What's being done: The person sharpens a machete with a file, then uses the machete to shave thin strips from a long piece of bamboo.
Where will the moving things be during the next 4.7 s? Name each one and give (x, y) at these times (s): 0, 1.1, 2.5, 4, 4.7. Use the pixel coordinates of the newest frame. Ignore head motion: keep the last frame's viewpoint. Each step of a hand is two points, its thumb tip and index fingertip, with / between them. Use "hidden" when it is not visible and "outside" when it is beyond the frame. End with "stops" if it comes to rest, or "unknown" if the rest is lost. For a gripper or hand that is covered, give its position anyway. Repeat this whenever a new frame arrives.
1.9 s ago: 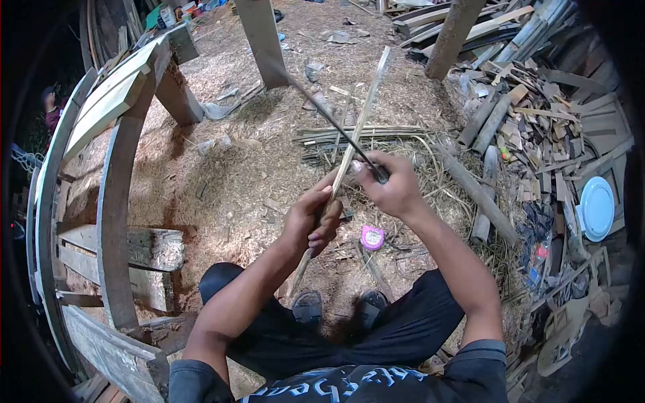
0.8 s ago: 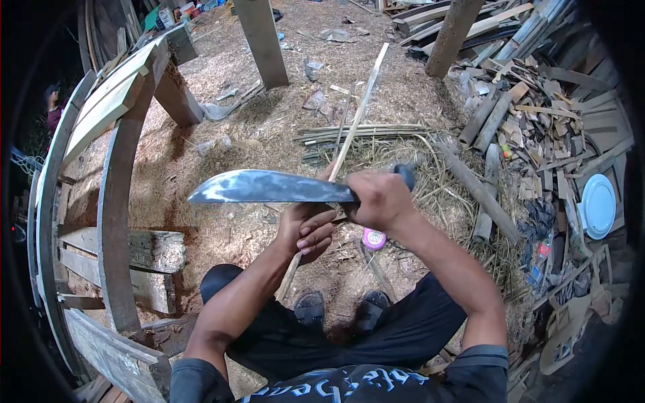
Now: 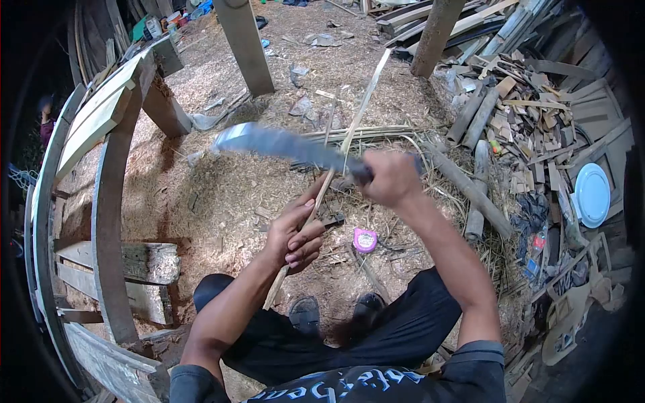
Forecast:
machete with black handle: (314, 154) (293, 203) (375, 110) (386, 118) (375, 113)
long thin bamboo strip: (331, 176) (321, 180) (343, 180) (342, 189) (340, 176)
left hand: (310, 203)/(325, 178) (302, 201)/(317, 181) (338, 215)/(338, 194) (298, 196)/(338, 192) (317, 211)/(333, 190)
right hand: (365, 164)/(371, 167) (336, 198)/(342, 197) (363, 149)/(363, 155) (368, 139)/(375, 149) (367, 137)/(368, 144)

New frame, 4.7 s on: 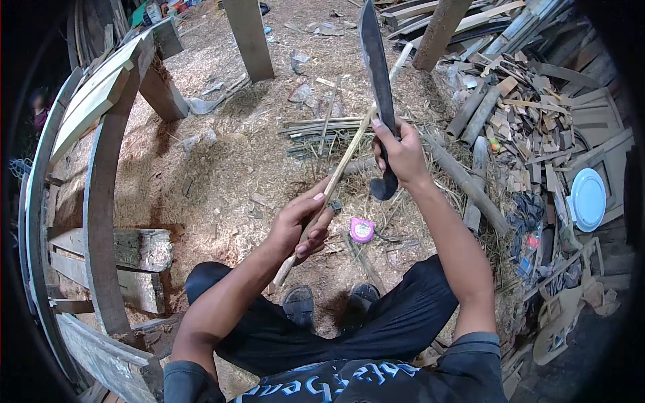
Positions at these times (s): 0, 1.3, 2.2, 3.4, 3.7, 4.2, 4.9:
machete with black handle: (383, 99) (291, 177) (290, 186) (294, 156) (288, 172) (297, 159) (293, 172)
long thin bamboo strip: (345, 161) (312, 166) (316, 163) (306, 178) (311, 163) (307, 174) (307, 172)
left hand: (321, 196)/(337, 175) (306, 194)/(320, 200) (322, 197)/(323, 177) (262, 169)/(314, 163) (264, 167)/(312, 165) (258, 162)/(315, 159) (266, 162)/(316, 161)
right hand: (374, 122)/(374, 130) (327, 197)/(342, 177) (331, 203)/(338, 179) (326, 185)/(335, 161) (322, 193)/(330, 168) (325, 185)/(336, 165) (327, 189)/(337, 168)

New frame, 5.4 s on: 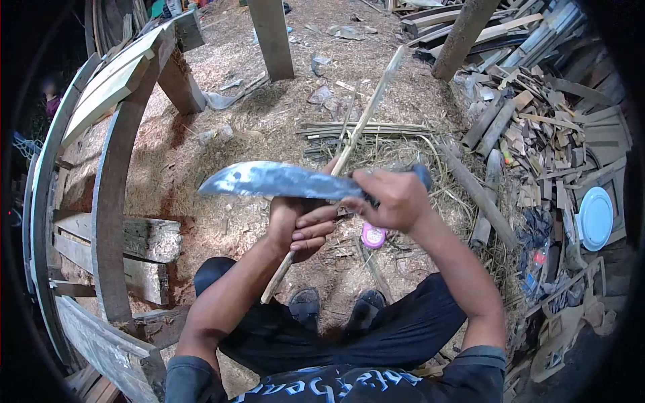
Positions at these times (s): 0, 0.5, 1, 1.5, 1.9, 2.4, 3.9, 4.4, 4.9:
machete with black handle: (312, 184) (312, 188) (320, 177) (322, 176) (331, 148) (345, 134) (352, 123) (320, 184) (335, 144)
long thin bamboo strip: (336, 171) (334, 172) (339, 172) (343, 172) (341, 177) (342, 180) (351, 175) (346, 165) (347, 170)
left hand: (291, 165)/(338, 161) (285, 164)/(338, 163) (286, 165)/(343, 171) (289, 165)/(346, 173) (292, 168)/(347, 170) (289, 167)/(351, 174) (336, 207)/(344, 177) (333, 203)/(333, 175) (333, 205)/(339, 173)
right hand: (347, 201)/(358, 177) (343, 207)/(353, 180) (352, 194)/(360, 172) (352, 195)/(364, 173) (358, 187)/(368, 166) (371, 165)/(379, 150) (382, 158)/(391, 143) (352, 199)/(361, 174) (368, 175)/(378, 160)

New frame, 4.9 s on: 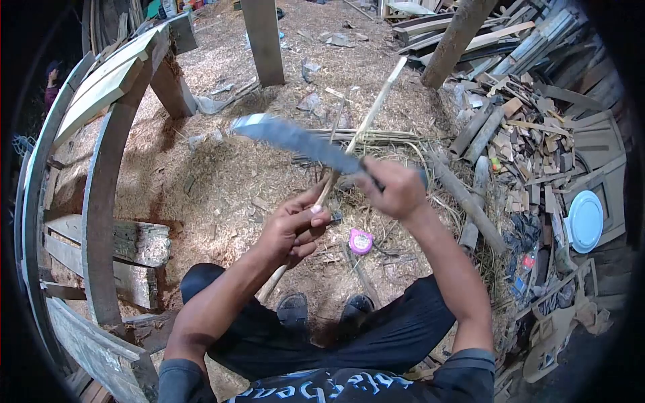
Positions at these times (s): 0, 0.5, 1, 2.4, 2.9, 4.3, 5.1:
machete with black handle: (322, 151) (330, 141) (335, 139) (299, 192) (298, 189) (336, 139) (311, 174)
left hand: (320, 211)/(326, 179) (318, 210)/(328, 183) (314, 205)/(324, 180) (320, 205)/(330, 195) (319, 200)/(327, 199) (317, 204)/(326, 184) (313, 200)/(324, 188)
right hand: (354, 181)/(365, 167) (359, 175)/(369, 165) (364, 168)/(377, 152) (333, 202)/(341, 182) (330, 204)/(341, 181) (357, 161)/(367, 158) (340, 190)/(354, 184)

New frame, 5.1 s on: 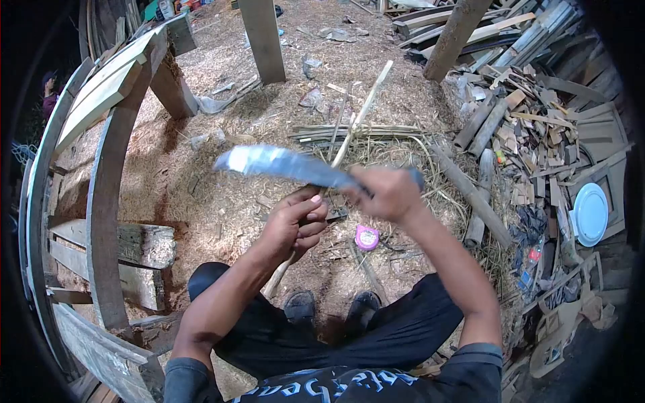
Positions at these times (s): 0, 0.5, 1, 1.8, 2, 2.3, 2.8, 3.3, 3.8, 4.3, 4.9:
machete with black handle: (314, 172) (325, 160) (306, 189) (311, 182) (327, 150) (341, 134) (329, 120) (324, 107) (320, 93) (318, 131) (324, 204)
long thin bamboo strip: (330, 175) (332, 180) (330, 176) (332, 175) (331, 177) (334, 176) (329, 163) (306, 123) (298, 93) (292, 120) (303, 168)
left hand: (317, 198)/(328, 186) (320, 204)/(328, 180) (323, 204)/(329, 193) (327, 205)/(331, 182) (324, 203)/(333, 187) (321, 204)/(329, 179) (331, 184)/(336, 174) (330, 153)/(325, 143) (318, 143)/(309, 135) (279, 70)/(282, 66) (289, 130)/(301, 136)
right hand: (344, 187)/(359, 181) (354, 177)/(362, 167) (337, 200)/(349, 186) (345, 186)/(357, 179) (352, 176)/(364, 172) (368, 157)/(377, 147) (336, 155)/(335, 150) (324, 140)/(325, 139) (313, 130)/(314, 128) (313, 169)/(315, 166) (325, 216)/(322, 213)

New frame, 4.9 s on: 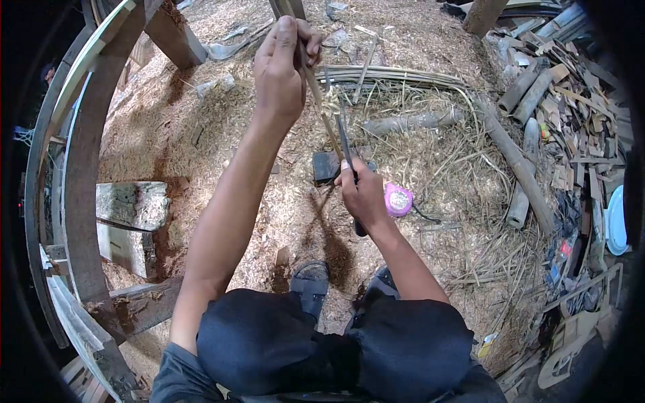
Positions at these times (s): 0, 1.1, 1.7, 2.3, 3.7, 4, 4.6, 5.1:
machete with black handle: (346, 149) (337, 155) (334, 164) (341, 166) (335, 151) (342, 156) (352, 189) (345, 165)
long thin bamboo strip: (310, 81) (303, 101) (296, 97) (291, 101) (306, 104) (316, 108) (309, 105) (319, 110)
left hand: (287, 22)/(307, 34) (265, 39)/(289, 66) (253, 45)/(279, 69) (234, 52)/(267, 76) (278, 53)/(301, 81) (291, 57)/(309, 88) (278, 47)/(302, 77) (301, 57)/(319, 88)
right hand: (346, 165)/(342, 162) (341, 169)/(340, 149) (342, 182)/(340, 162) (345, 190)/(347, 171) (338, 192)/(349, 148) (345, 195)/(351, 156) (353, 208)/(360, 181) (344, 182)/(351, 146)

